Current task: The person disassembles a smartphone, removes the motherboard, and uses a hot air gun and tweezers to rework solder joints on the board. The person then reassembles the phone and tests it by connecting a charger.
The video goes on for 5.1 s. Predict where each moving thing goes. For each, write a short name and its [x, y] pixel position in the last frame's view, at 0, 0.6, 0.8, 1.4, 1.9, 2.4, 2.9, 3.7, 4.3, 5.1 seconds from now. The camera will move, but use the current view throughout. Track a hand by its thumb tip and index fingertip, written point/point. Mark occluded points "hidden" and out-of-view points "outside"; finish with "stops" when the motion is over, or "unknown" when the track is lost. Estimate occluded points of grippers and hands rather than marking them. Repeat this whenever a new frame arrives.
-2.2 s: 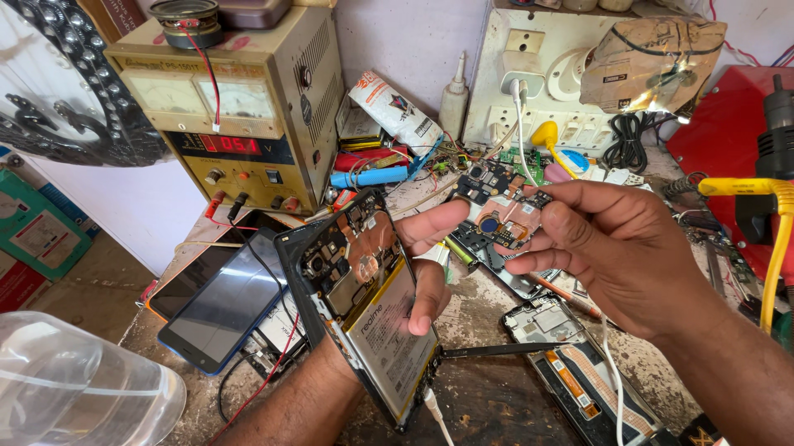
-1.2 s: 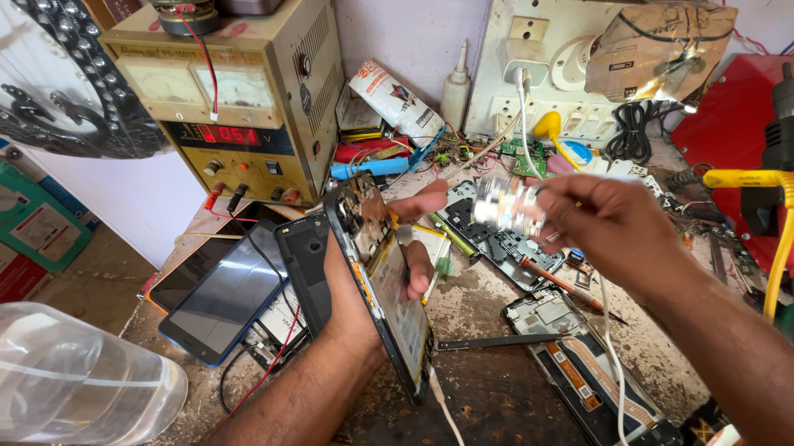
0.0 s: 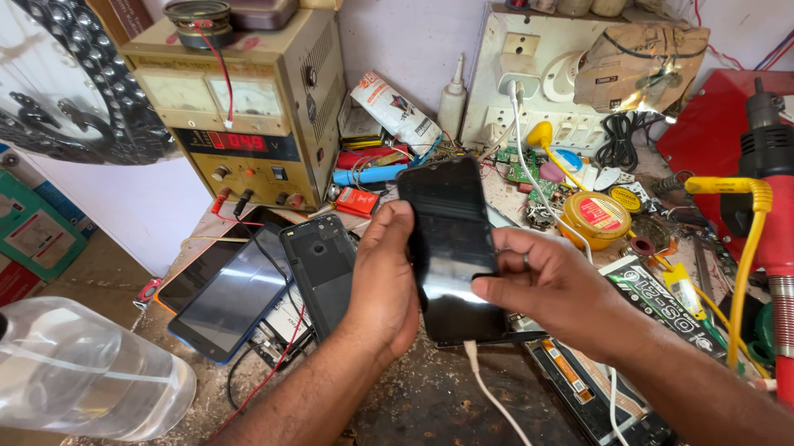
black Realme smartphone with exposed battery: [452, 250] [501, 240] [488, 251] [483, 246] [497, 333] [511, 207] [468, 235] [490, 252] [493, 261] [472, 298]
left hand: [404, 205]/[424, 204] [499, 292]/[502, 242] [487, 268]/[492, 261] [427, 231]/[498, 227] [462, 259]/[531, 269] [304, 381]/[287, 214] [419, 221]/[487, 215] [501, 287]/[504, 253] [533, 317]/[484, 250] [491, 265]/[470, 242]
right hand: [478, 290]/[479, 271] [527, 285]/[509, 251] [514, 293]/[495, 265] [498, 282]/[519, 238] [410, 283]/[387, 171] [389, 390]/[326, 250] [535, 239]/[538, 198] [508, 341]/[507, 262] [557, 271]/[541, 260] [510, 312]/[497, 274]

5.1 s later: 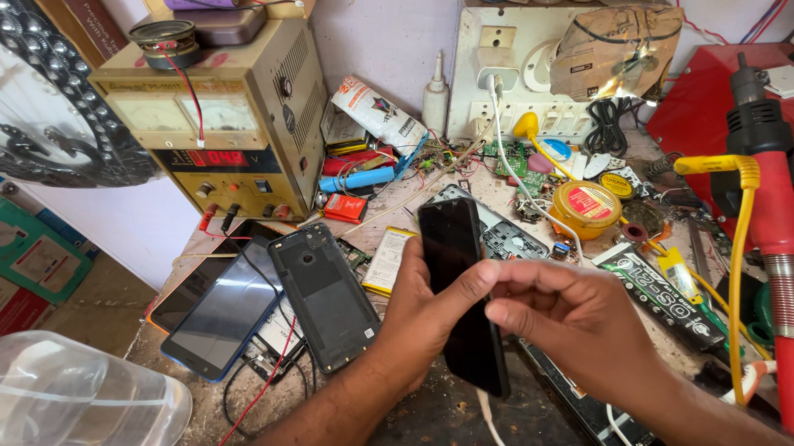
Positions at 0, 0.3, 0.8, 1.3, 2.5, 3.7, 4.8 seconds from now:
black Realme smartphone with exposed battery: [464, 297] [438, 299] [453, 307] [378, 252] [375, 277] [347, 273] [376, 230]
white charging cable: [614, 421] [614, 421] [614, 421] [614, 421] [614, 421] [557, 308] [529, 359]
black tweezers: [500, 345] [500, 345] [500, 345] [500, 345] [500, 345] [500, 345] [432, 379]
left hand: [480, 263]/[459, 241] [402, 239]/[488, 238] [414, 248]/[492, 262] [382, 198]/[398, 213] [370, 216]/[373, 234] [343, 226]/[335, 219] [354, 180]/[360, 165]
right hand: [503, 309]/[489, 271] [528, 284]/[515, 265] [483, 332]/[480, 257] [534, 256]/[528, 230] [504, 282]/[504, 256] [559, 234]/[567, 232] [468, 397]/[459, 367]

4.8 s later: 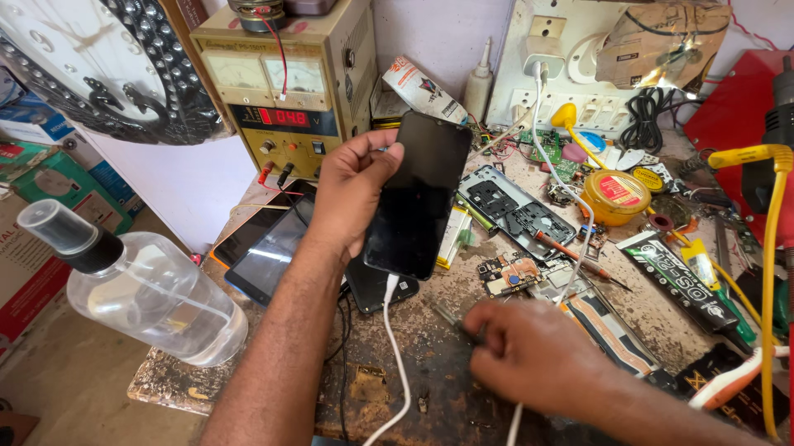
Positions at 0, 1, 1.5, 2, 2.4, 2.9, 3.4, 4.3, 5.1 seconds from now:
black Realme smartphone with exposed battery: [417, 196] [386, 230] stops
phone motherboard: [509, 273] [509, 273] [509, 273] [513, 273] [511, 219] [606, 276] [591, 272] [574, 278] [512, 225]
white charging cable: [576, 270] [576, 270] [576, 270] [576, 270] [576, 270] [576, 270] [403, 245] [364, 247] [358, 223]
black tweezers: [459, 326] [650, 257] [630, 264] [660, 276] stops
small round blue vibration motor: [514, 279] [514, 279] [514, 279] [545, 281] [570, 284] [600, 286] [588, 285] [568, 288] [513, 240]
left hand: [400, 150]/[406, 137] [378, 191]/[370, 179] [429, 196]/[423, 176] [503, 312]/[499, 256] [506, 250]/[485, 208] [544, 362]/[508, 302] [400, 248]/[396, 237] [384, 191]/[366, 175] [505, 251]/[498, 208]
right hand: [485, 359]/[478, 333] [658, 240]/[625, 244] [641, 289]/[646, 271] [560, 368]/[596, 302] [610, 298]/[611, 266] [625, 275]/[610, 247] [619, 296]/[604, 247] [586, 306]/[577, 250] [545, 244]/[548, 221]

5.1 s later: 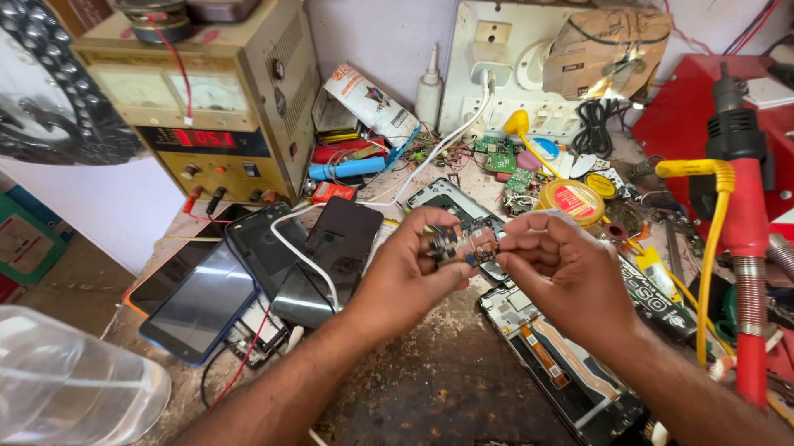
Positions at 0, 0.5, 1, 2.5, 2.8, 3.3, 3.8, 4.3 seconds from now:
phone motherboard: [469, 243] [480, 268] [447, 248] [479, 263] [475, 262] [483, 253] stops
small round blue vibration motor: [470, 259] hidden hidden [444, 350] stops
left hand: [464, 270]/[454, 224] [492, 308]/[479, 228] [451, 272]/[452, 220] [457, 264]/[466, 226] [457, 261]/[470, 237] [464, 276]/[468, 213] [460, 275]/[463, 212] [453, 263]/[443, 207]
right hand: [503, 259]/[506, 234] [500, 266]/[514, 246] [508, 270]/[511, 250] [509, 285]/[517, 261] [501, 292]/[510, 269] [519, 261]/[523, 235] [518, 268]/[516, 228] [513, 278]/[515, 243]

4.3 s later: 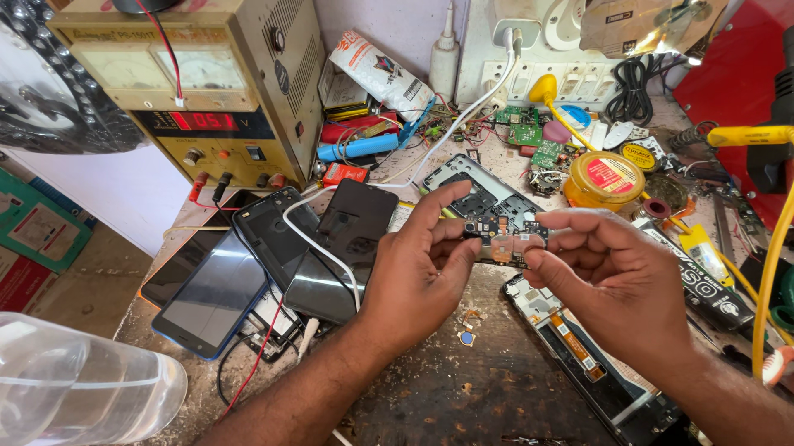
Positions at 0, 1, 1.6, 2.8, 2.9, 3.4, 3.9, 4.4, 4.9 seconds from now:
phone motherboard: [506, 240] [502, 245] [499, 253] [504, 247] [501, 250] [485, 260] [508, 246] [533, 223] [512, 239]
left hand: [475, 247]/[463, 187] [467, 243]/[465, 225] [466, 242]/[465, 232] [474, 243]/[481, 239] [471, 240]/[481, 241] [462, 253]/[478, 249] [462, 265]/[492, 233] [476, 298]/[478, 287] [483, 244]/[487, 207]
right hand: [541, 261]/[543, 223] [535, 255]/[536, 229] [523, 279]/[525, 242] [533, 261]/[540, 237] [526, 271]/[536, 248] [509, 289]/[517, 269] [536, 263]/[551, 243] [561, 242]/[579, 217] [548, 251]/[553, 229]

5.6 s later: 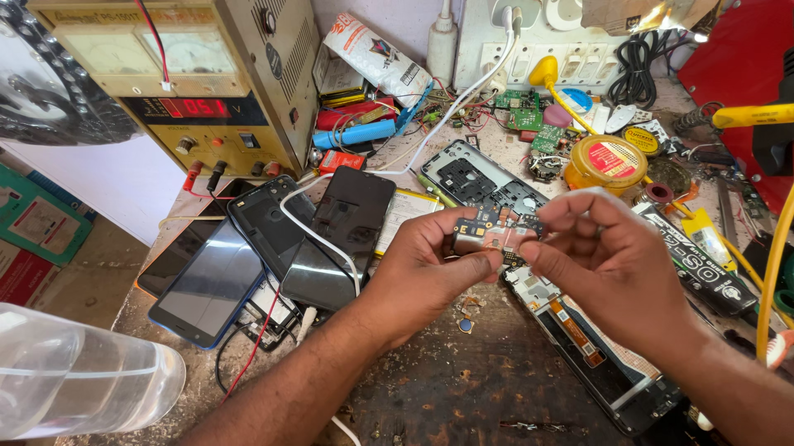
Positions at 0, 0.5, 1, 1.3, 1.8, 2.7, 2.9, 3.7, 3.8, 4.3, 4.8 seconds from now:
phone motherboard: [498, 232] [512, 252] [521, 247] [506, 235] [475, 205] [458, 209] [424, 196] [475, 340] stops
black tweezers: [683, 302] [683, 302] [683, 302] [683, 302] [683, 302] [683, 302] [683, 302] [683, 302] [683, 302] [673, 203] [600, 157]
small round blue vibration motor: [465, 326] [465, 326] [465, 326] [465, 326] [465, 326] [465, 326] [465, 326] [469, 276] [469, 270] [480, 268] [478, 268]
left hand: [494, 259]/[502, 230] [523, 287]/[517, 223] [528, 287]/[523, 215] [495, 250]/[505, 221] [451, 208]/[460, 184] [436, 204]/[457, 179] [409, 186]/[428, 166] [471, 312]/[477, 280] [470, 286]/[477, 265] [475, 279]/[472, 265] [459, 221]/[460, 195]
right hand: [530, 249]/[541, 217] [532, 244]/[550, 229] [543, 238]/[566, 228] [544, 227]/[561, 212] [528, 240]/[527, 225] [506, 278]/[518, 259] [467, 352]/[457, 320] [651, 176]/[650, 167] [638, 207]/[646, 195] [681, 230]/[690, 191] [577, 179]/[633, 129]

